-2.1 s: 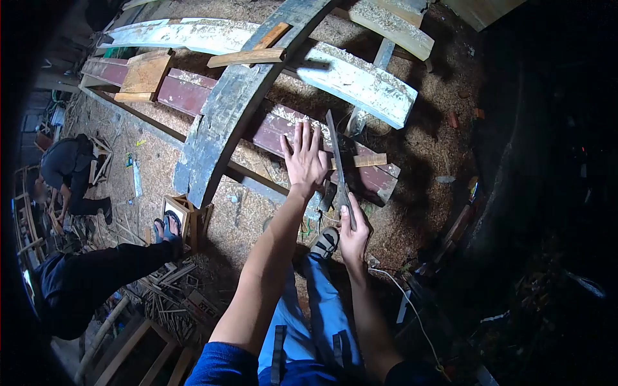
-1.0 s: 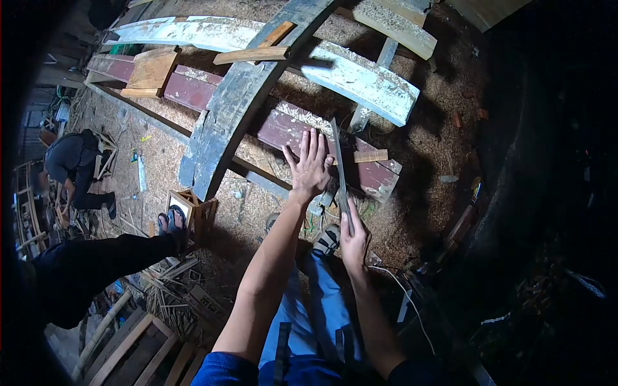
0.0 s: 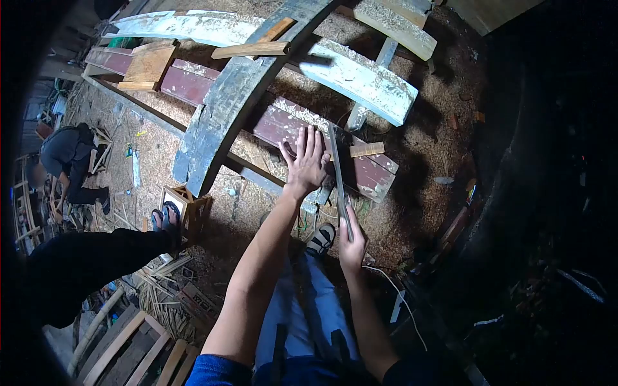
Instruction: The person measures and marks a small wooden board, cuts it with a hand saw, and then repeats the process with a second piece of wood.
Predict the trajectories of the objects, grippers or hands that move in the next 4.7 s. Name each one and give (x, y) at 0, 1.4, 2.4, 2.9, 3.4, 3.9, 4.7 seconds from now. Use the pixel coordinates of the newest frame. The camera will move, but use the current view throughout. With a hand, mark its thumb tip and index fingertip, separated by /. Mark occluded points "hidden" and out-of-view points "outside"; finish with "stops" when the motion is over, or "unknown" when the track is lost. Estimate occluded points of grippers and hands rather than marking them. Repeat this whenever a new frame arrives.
dark hand saw: (340, 184) (337, 164) (337, 174) (349, 166) (307, 65) outside (278, 1)
narrow wooden strip: (351, 152) (350, 152) (350, 152) (348, 167) (243, 97) (234, 28) (245, 20)
left hand: (327, 153)/(315, 131) (328, 154)/(315, 132) (329, 155)/(317, 132) (325, 170)/(332, 151) (214, 126)/(213, 101) (214, 49)/(205, 43) (224, 37)/(218, 30)
right hand: (342, 219)/(348, 204) (341, 198)/(347, 182) (339, 213)/(346, 199) (344, 205)/(355, 194) (297, 104)/(315, 90) (284, 11)/(287, 5) (264, 9)/outside

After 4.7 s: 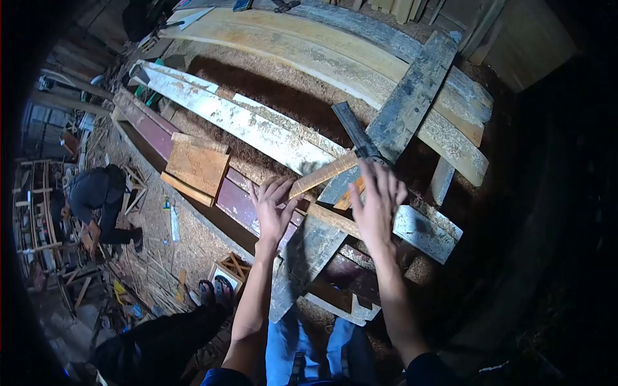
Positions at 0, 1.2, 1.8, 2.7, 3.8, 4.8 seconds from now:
narrow wooden strip: (323, 175) (228, 173) (225, 180) (223, 193) stops
left hand: (301, 198)/(291, 181) (221, 196)/(210, 190) (195, 190)/(190, 176) (201, 189)/(199, 173) stops
right hand: (351, 185)/(363, 160) (229, 177)/(238, 156) (225, 183)/(237, 157) (223, 194)/(234, 172) stops

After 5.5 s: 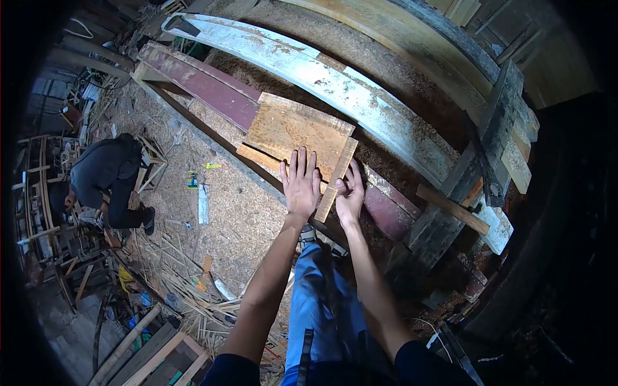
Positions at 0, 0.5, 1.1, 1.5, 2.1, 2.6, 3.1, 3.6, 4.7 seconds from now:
narrow wooden strip: (336, 180) (337, 179) (337, 179) (337, 179) (337, 179) (337, 179) (341, 190) (387, 197) (445, 224)

